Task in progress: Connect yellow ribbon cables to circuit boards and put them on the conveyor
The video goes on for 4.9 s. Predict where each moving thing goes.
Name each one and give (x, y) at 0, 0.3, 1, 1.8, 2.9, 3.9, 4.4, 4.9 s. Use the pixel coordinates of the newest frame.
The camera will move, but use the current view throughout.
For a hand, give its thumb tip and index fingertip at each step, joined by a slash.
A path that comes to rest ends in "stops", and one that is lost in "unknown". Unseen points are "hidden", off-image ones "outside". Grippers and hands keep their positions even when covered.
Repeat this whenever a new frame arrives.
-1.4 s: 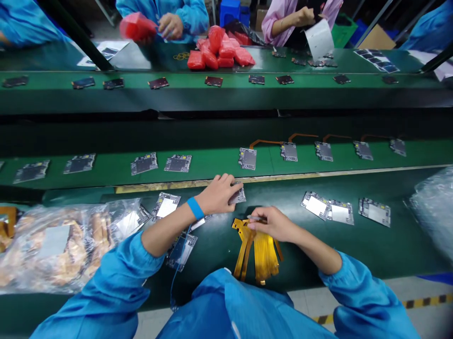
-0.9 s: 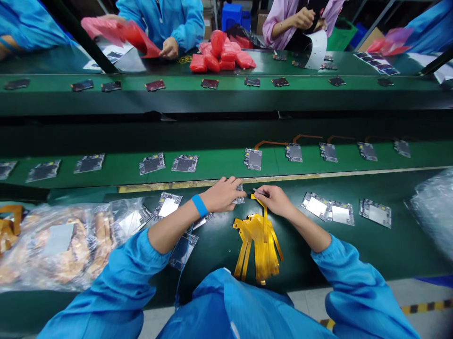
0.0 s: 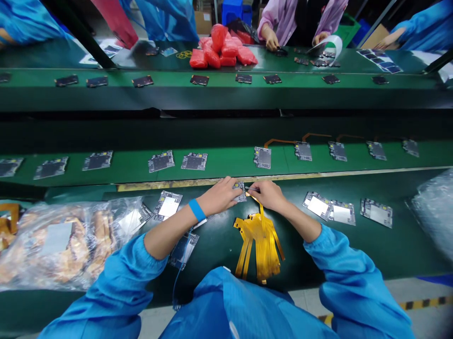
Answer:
gray circuit board: (239, 193) (239, 192) (239, 190) (244, 177) (298, 157) stops
gray circuit board: (194, 162) (194, 162) (194, 162) (194, 162) (237, 194) stops
yellow ribbon cable: (261, 209) (261, 208) (263, 214) (263, 172) (310, 141) stops
yellow ribbon cable: hidden hidden hidden hidden (261, 235) (257, 208) stops
left hand: (235, 201)/(238, 195) (237, 201)/(247, 195) (240, 199)/(246, 197) (240, 184)/(246, 168) (233, 200)/(241, 184) (232, 202)/(235, 196) (234, 203)/(238, 197) (237, 201)/(242, 198)
right hand: (250, 192)/(249, 194) (250, 192)/(248, 193) (247, 189)/(246, 190) (265, 184)/(262, 189) (244, 221)/(248, 223) (247, 192)/(247, 194) stops

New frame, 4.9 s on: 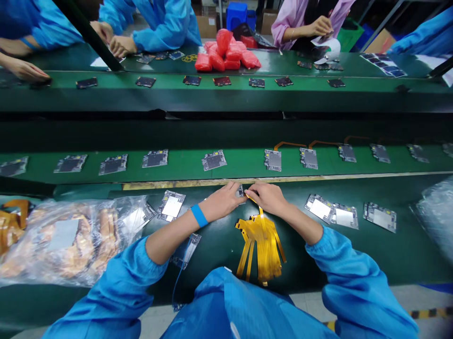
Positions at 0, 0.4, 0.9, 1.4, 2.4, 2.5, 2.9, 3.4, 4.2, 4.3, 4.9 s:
gray circuit board: (239, 193) (240, 192) (242, 193) (276, 160) stops
gray circuit board: (214, 160) (214, 160) (214, 160) (232, 158) (243, 195) stops
yellow ribbon cable: (260, 210) (263, 213) (265, 200) (277, 139) stops
yellow ribbon cable: hidden hidden hidden hidden (273, 234) (273, 231) (273, 218) (264, 210) (263, 210) (262, 210) (265, 215)
left hand: (239, 202)/(244, 199) (239, 202)/(245, 199) (234, 203)/(241, 189) (232, 166)/(235, 156) (237, 205)/(245, 198) (237, 204)/(244, 199) (237, 203)/(245, 199) (237, 205)/(239, 199) (240, 203)/(246, 199) stops
right hand: (246, 191)/(248, 195) (246, 193)/(247, 195) (266, 185)/(265, 190) (256, 218)/(262, 217) (252, 217)/(257, 219) (254, 214)/(258, 216) (256, 198)/(259, 202) (251, 195)/(252, 197) stops

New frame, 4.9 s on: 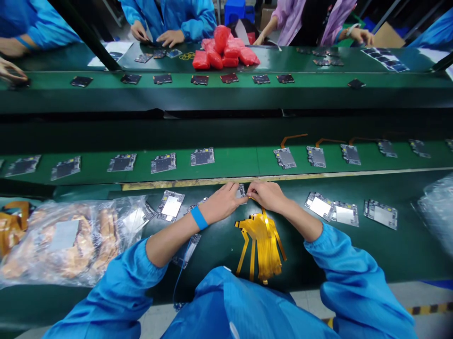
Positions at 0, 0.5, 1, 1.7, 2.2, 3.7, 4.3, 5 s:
gray circuit board: (239, 193) (243, 186) (262, 153) stops
gray circuit board: (202, 156) (202, 156) (216, 155) (237, 170) (245, 197) (246, 195) (245, 195) (249, 169)
yellow ribbon cable: (265, 214) (271, 195) (318, 130) stops
yellow ribbon cable: hidden hidden hidden (296, 233) (276, 217) (267, 212) (269, 217) (273, 157)
left hand: (239, 202)/(246, 198) (238, 194)/(242, 180) (217, 161)/(221, 148) (229, 177)/(237, 161) (238, 207)/(248, 200) (241, 204)/(249, 201) (244, 205)/(249, 202) (243, 177)/(245, 158)
right hand: (249, 194)/(249, 195) (266, 193)/(267, 193) (262, 220)/(261, 218) (267, 210)/(263, 208) (261, 200)/(264, 204) (253, 197)/(253, 200) (251, 196)/(249, 197) (267, 193)/(267, 190)

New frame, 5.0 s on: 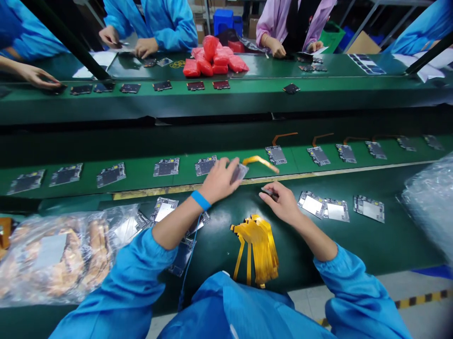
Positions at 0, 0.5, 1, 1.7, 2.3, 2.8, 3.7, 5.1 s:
gray circuit board: (238, 172) (246, 161) stops
gray circuit board: (205, 166) (216, 166) (236, 200) (236, 200) (235, 199) (235, 199) (236, 196) (245, 157)
gray circuit board: (166, 168) (166, 168) (166, 168) (166, 168) (166, 168) (166, 168) (166, 168) (221, 162)
yellow ribbon cable: (260, 160) (304, 138) stops
yellow ribbon cable: hidden hidden (269, 227) (263, 213) (257, 212) (256, 211) (261, 217) (269, 152)
left hand: (236, 180)/(237, 162) (214, 171)/(220, 160) (231, 209)/(240, 198) (233, 208)/(241, 202) (231, 209)/(233, 203) (232, 209)/(234, 204) (234, 207)/(240, 203) (216, 168)/(223, 157)
right hand: (260, 195)/(261, 192) (257, 220)/(256, 217) (255, 211)/(254, 213) (249, 197)/(251, 200) (246, 198)/(247, 201) (247, 198)/(246, 201) (243, 195)/(242, 200) (257, 213)/(258, 214)

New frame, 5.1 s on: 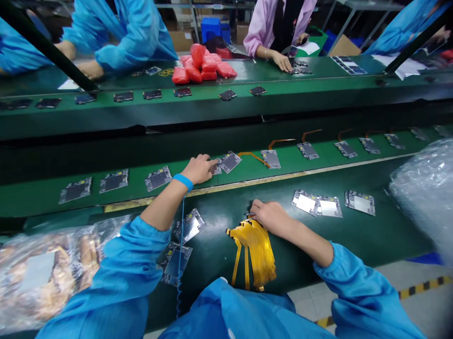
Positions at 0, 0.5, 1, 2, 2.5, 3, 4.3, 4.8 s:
gray circuit board: (213, 167) (212, 172) (229, 202) (229, 202) (228, 202) (226, 201) (244, 159) (244, 159)
gray circuit board: (158, 178) (158, 178) (158, 178) (158, 178) (158, 178) (158, 178) (204, 170) (215, 174)
yellow ribbon cable: hidden (267, 221) (260, 217) (251, 214) (250, 214) (251, 218) (269, 132) (269, 132)
left hand: (210, 172)/(217, 162) (207, 180)/(213, 163) (226, 213)/(235, 199) (229, 211)/(230, 208) (230, 211)/(232, 207) (232, 209)/(239, 205) (207, 175)/(207, 168) (210, 180)/(214, 169)
right hand: (253, 214)/(255, 216) (258, 206)/(257, 207) (250, 203)/(250, 202) (243, 199)/(244, 202) (243, 200)/(242, 202) (240, 200)/(241, 201) (243, 224)/(243, 219) (244, 223)/(244, 219)

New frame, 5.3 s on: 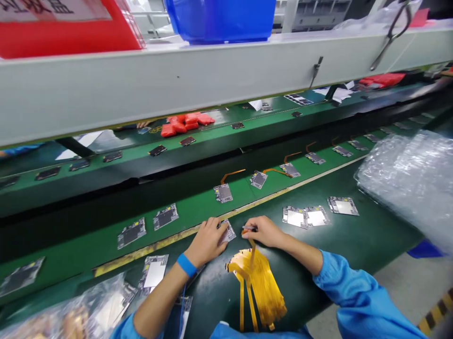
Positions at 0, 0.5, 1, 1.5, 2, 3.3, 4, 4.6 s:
gray circuit board: (226, 233) (224, 232) (224, 232) (223, 232) (223, 231) (218, 195) stops
gray circuit board: (166, 217) (166, 217) (166, 217) (166, 217) (166, 217) (198, 203) (213, 219) (221, 232)
yellow ribbon cable: (253, 250) (248, 243) (247, 242) (246, 242) (246, 241) (224, 175) stops
yellow ribbon cable: hidden hidden hidden hidden hidden hidden (247, 281) (259, 246)
left hand: (223, 241)/(228, 227) (225, 241)/(232, 234) (223, 241)/(228, 235) (224, 241)/(228, 236) (226, 241)/(236, 233) (201, 209)/(205, 197) (217, 228)/(222, 213) (227, 242)/(236, 232)
right hand: (242, 237)/(244, 235) (243, 229)/(241, 232) (239, 227)/(238, 230) (238, 227)/(238, 231) (237, 227)/(236, 230) (242, 249)/(243, 250) (232, 269)/(233, 269) (243, 232)/(244, 235)

